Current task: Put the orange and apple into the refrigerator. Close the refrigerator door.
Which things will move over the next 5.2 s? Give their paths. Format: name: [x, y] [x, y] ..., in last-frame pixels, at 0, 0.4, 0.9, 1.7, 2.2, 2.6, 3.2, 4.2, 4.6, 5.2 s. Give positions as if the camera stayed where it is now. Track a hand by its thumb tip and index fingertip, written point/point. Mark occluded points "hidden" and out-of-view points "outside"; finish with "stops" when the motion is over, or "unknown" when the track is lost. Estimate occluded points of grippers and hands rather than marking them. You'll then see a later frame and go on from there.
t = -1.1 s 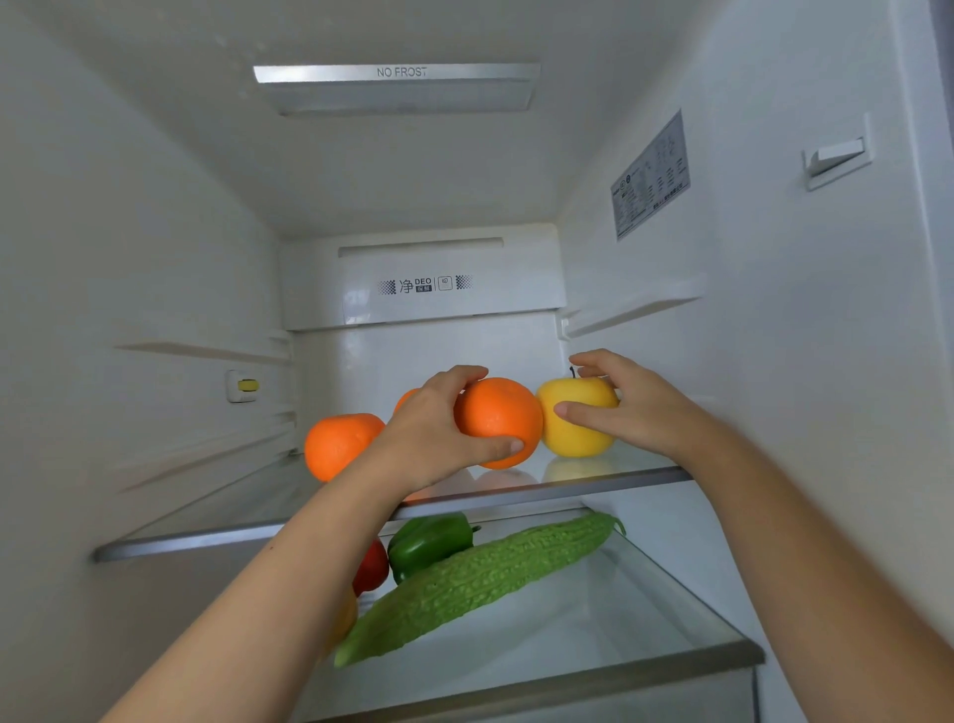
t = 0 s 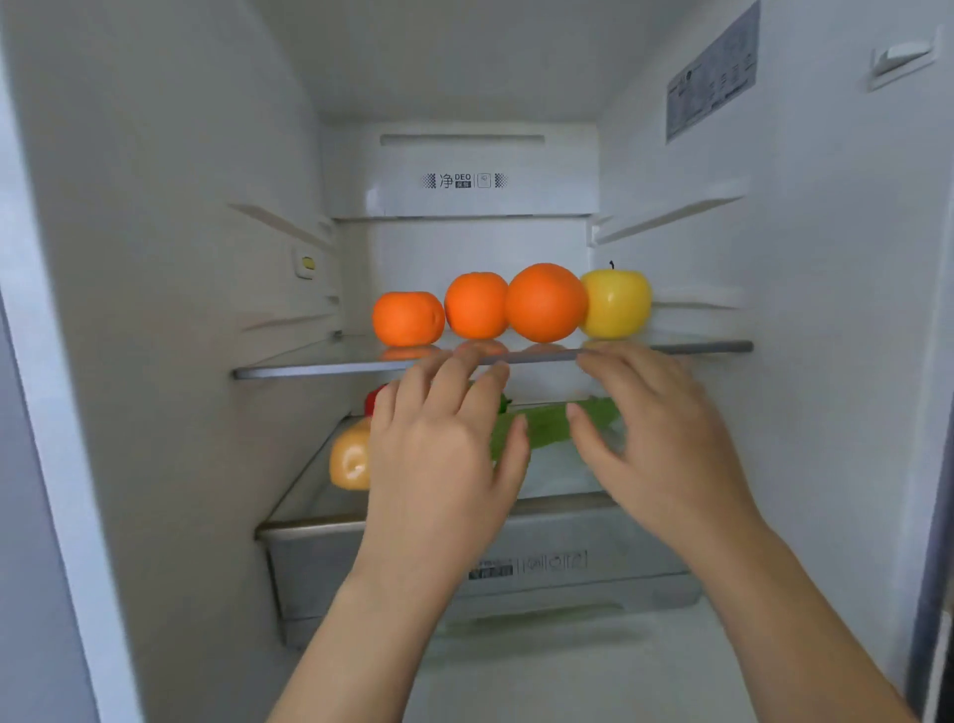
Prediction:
left hand: [514, 417]/[498, 374] [514, 666]/[499, 596] outside unknown
right hand: [578, 398]/[584, 364] [577, 645]/[588, 574] outside unknown

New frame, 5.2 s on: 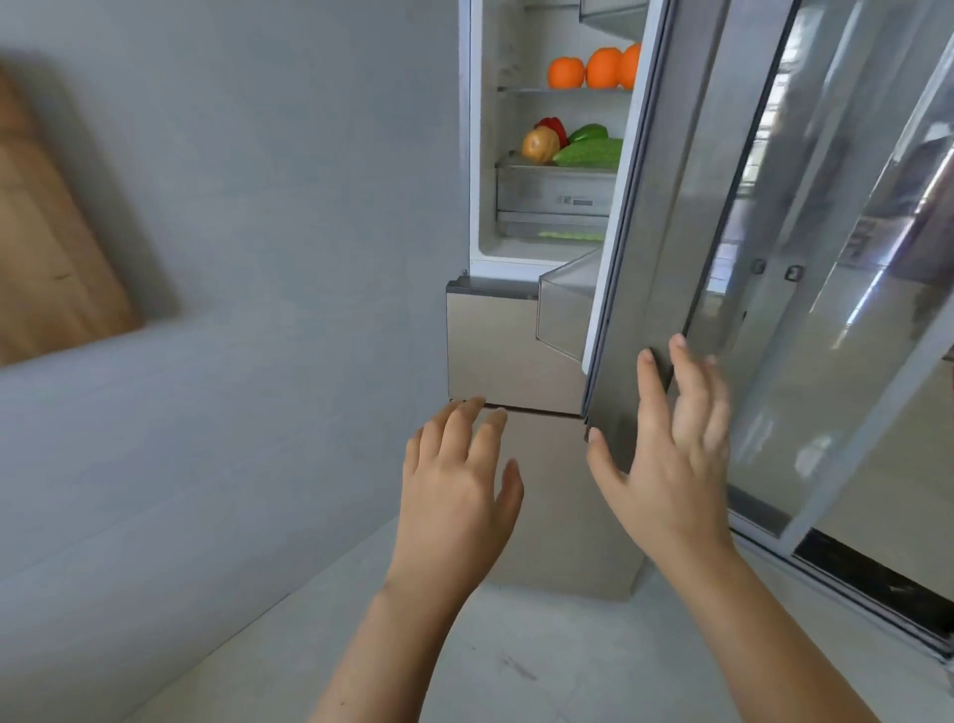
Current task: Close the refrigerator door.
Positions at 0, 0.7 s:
upper refrigerator door: [723, 209] [603, 155]
left hand: [504, 456]/[492, 421] [419, 300]/[411, 283]
right hand: [601, 425]/[648, 358] [468, 285]/[475, 239]

